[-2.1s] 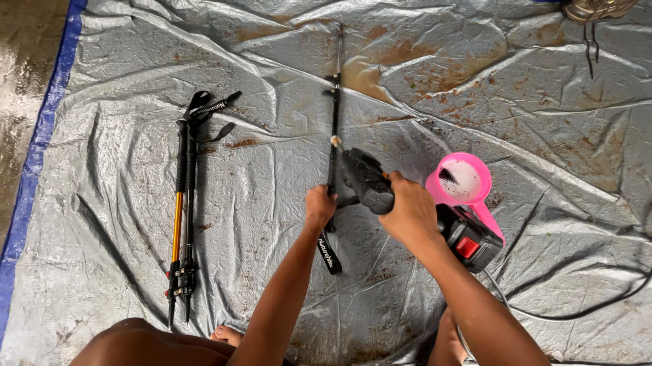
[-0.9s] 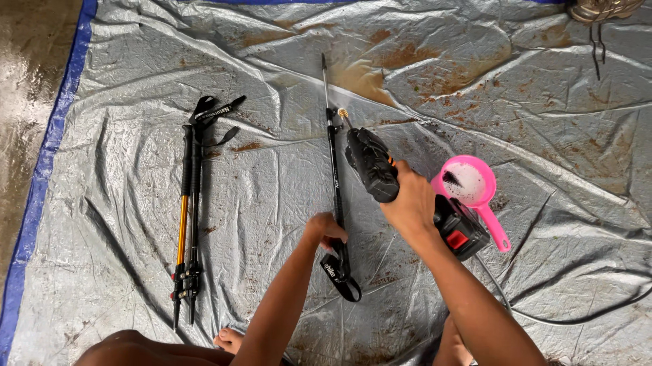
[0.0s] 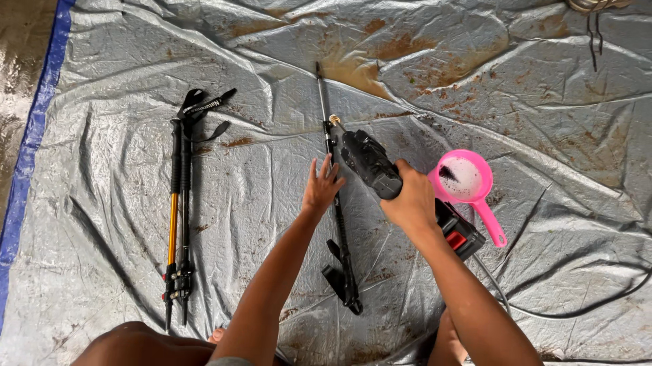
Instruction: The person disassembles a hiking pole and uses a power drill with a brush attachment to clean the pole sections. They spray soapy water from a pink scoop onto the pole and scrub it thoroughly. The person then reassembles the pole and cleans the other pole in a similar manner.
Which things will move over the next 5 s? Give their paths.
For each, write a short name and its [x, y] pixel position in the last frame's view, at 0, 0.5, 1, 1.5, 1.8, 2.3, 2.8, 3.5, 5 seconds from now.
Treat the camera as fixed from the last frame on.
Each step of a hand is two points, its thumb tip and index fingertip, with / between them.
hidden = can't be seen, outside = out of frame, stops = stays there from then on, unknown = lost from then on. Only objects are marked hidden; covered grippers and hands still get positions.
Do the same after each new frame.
black cordless pressure washer gun: [385, 181] [409, 173] [401, 176] [397, 193] [396, 188] [395, 181] [405, 174] [395, 182] [393, 221]
black hiking pole handle section with strap: [340, 229] [339, 187] [335, 148] [331, 143] [332, 145] [330, 148] [325, 147] [322, 147] [320, 134]
silver pole lower section with black tip: [321, 91] [205, 132] [263, 214] [316, 290] [321, 290] [335, 292] [322, 287] [324, 285] [348, 279]
left hand: [335, 187]/[339, 181] [307, 177]/[307, 170] [323, 181]/[320, 174] [333, 192]/[324, 178] [333, 190]/[324, 187] [336, 196]/[332, 192] [324, 196]/[321, 194] [325, 193]/[321, 192] [327, 182]/[329, 180]
right hand: [394, 194]/[392, 180] [411, 190]/[409, 172] [409, 191]/[405, 177] [398, 204]/[396, 190] [402, 202]/[399, 186] [400, 189]/[398, 175] [408, 183]/[411, 171] [401, 190]/[397, 178] [411, 240]/[397, 218]

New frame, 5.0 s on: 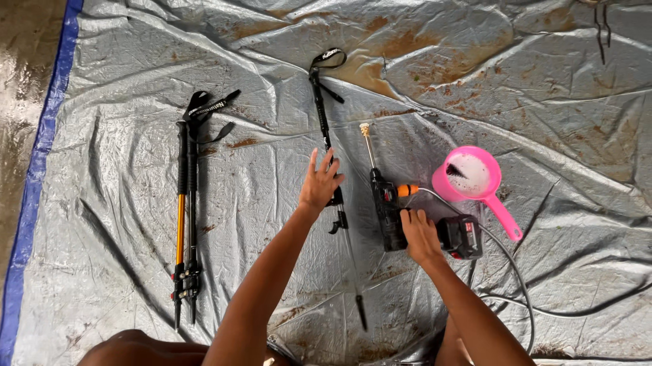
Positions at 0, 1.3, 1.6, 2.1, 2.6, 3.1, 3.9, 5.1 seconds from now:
black hiking pole handle section with strap: [325, 132] [333, 237] [335, 240] [340, 247] [339, 243] [344, 253] [348, 243] [349, 247]
silver pole middle section with black clamp: hidden hidden hidden hidden hidden [341, 136] [348, 122] [351, 126]
silver pole lower section with black tip: [354, 278] [357, 57] [339, 68] [346, 79] [349, 66] [339, 63] [347, 47] [352, 48]
left hand: [332, 180]/[335, 179] [344, 156]/[355, 160] [343, 148]/[342, 152] [336, 158]/[341, 164] [342, 154]/[350, 152] [345, 165]/[344, 162] [341, 165]/[345, 156] [343, 151]/[344, 168]
right hand: [417, 238]/[403, 216] [338, 204]/[337, 197] [330, 215]/[338, 209] [342, 152]/[339, 154] [338, 148]/[346, 145] [330, 159]/[336, 156] [339, 131]/[340, 138] [342, 135]/[343, 139]

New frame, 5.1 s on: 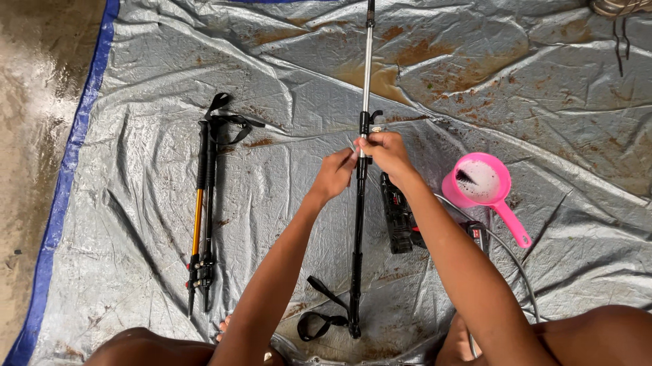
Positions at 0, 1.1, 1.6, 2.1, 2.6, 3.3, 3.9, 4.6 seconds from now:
black hiking pole handle section with strap: [358, 247] [357, 258] [355, 253] [352, 256] [357, 253] [360, 254] [360, 256] [362, 262]
silver pole middle section with black clamp: [364, 130] [372, 126] [369, 113] [366, 106] [369, 97] [375, 77] [375, 63] [382, 64]
silver pole lower section with black tip: [368, 56] [382, 37] [379, 20] [376, 5] outside outside hidden hidden
left hand: [356, 153]/[356, 171] [369, 170]/[372, 168] [368, 166]/[369, 160] [366, 168]/[368, 161] [368, 169]/[370, 162] [373, 172]/[374, 162] [372, 171]/[374, 161] [375, 180]/[377, 170]
right hand: [355, 138]/[355, 143] [367, 136]/[364, 137] [361, 134]/[359, 138] [359, 139]/[358, 145] [358, 145]/[360, 151] [367, 131]/[363, 136] [360, 141]/[363, 150] [374, 122]/[367, 128]

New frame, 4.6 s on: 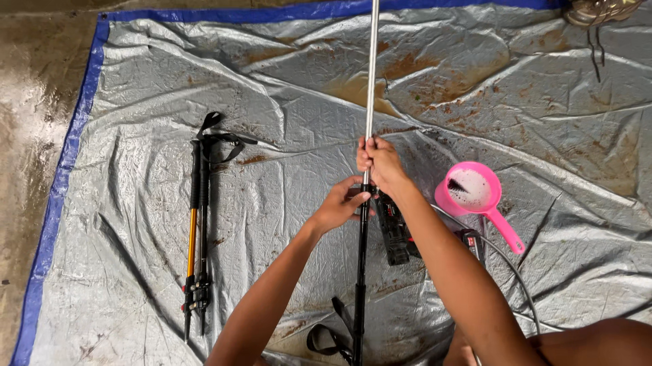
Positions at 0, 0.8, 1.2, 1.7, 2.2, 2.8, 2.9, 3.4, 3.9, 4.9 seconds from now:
black hiking pole handle section with strap: [361, 277] [360, 273] [358, 278] [372, 281] [357, 274] [341, 251] [341, 245] [342, 238] [340, 234] [293, 204]
silver pole middle section with black clamp: [371, 81] [365, 78] [381, 79] [376, 76] [388, 67] [379, 91] [364, 117] [352, 153] [355, 178] [338, 209]
silver pole lower section with black tip: hidden hidden hidden hidden hidden hidden hidden [344, 29] [350, 64] [333, 76]
left hand: [369, 193]/[372, 184] [368, 191]/[368, 184] [375, 191]/[373, 184] [374, 197]/[382, 196] [373, 194]/[376, 176] [337, 167]/[337, 162] [335, 161]/[336, 156] [354, 202]/[349, 207] [352, 228]/[343, 227] [333, 174]/[343, 171]
right hand: [366, 137]/[359, 143] [362, 146]/[354, 150] [376, 138]/[363, 142] [381, 134]/[371, 155] [388, 120]/[373, 145] [369, 138]/[367, 163] [351, 158]/[355, 183] [338, 209]/[339, 213] [341, 226]/[344, 222] [331, 240]/[331, 274]

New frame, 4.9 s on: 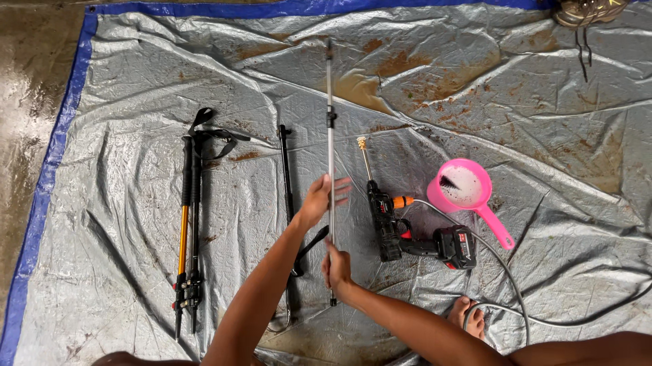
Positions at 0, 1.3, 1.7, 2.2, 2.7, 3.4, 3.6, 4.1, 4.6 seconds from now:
silver pole middle section with black clamp: [332, 206] [338, 251] [340, 262] [345, 273] [341, 268] [341, 275] [338, 273] [337, 265] [334, 264]
silver pole lower section with black tip: [329, 73] [336, 105] [343, 113] [342, 116] [347, 106] [353, 97] [343, 96] [337, 78] [332, 68]
left hand: [328, 172]/[338, 169] [339, 161]/[344, 157] [345, 171]/[346, 170] [349, 185]/[346, 183] [350, 183]/[347, 179] [352, 189]/[349, 186] [344, 183]/[342, 183] [341, 175]/[338, 170] [339, 179]/[332, 174]
right hand: [325, 237]/[325, 271] [343, 184]/[346, 187] [341, 156]/[334, 161] [341, 150]/[337, 160] [340, 146]/[334, 158] [345, 149]/[343, 158] [334, 171]/[337, 175] [333, 159]/[336, 161] [329, 163]/[333, 167]

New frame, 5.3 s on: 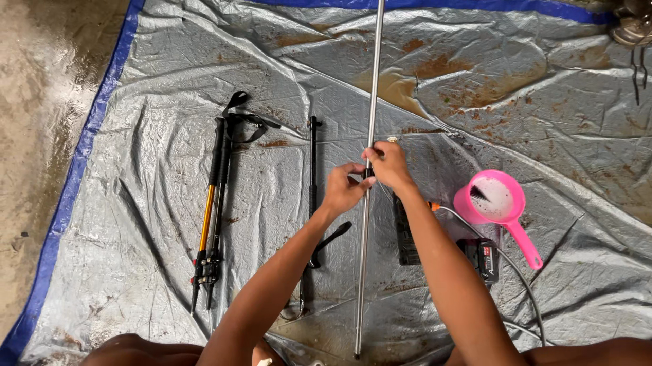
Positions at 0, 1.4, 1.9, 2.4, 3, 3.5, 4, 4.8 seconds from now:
silver pole middle section with black clamp: [363, 262] [365, 264] [366, 257] [364, 256] [356, 272] [350, 246] [333, 210] [331, 218]
silver pole lower section with black tip: [377, 61] [381, 60] [384, 60] [389, 58] [397, 59] [388, 61] [345, 136] [345, 194]
left hand: [372, 179]/[365, 171] [378, 180]/[371, 168] [379, 176]/[371, 163] [379, 173]/[373, 161] [381, 181]/[371, 169] [365, 160]/[361, 151] [340, 126]/[332, 117] [340, 198]/[332, 192]
right hand: [364, 147]/[365, 154] [372, 147]/[364, 158] [372, 140]/[365, 151] [374, 138]/[367, 150] [380, 137]/[375, 147] [385, 138]/[379, 152] [337, 213]/[337, 210] [340, 250]/[347, 249]

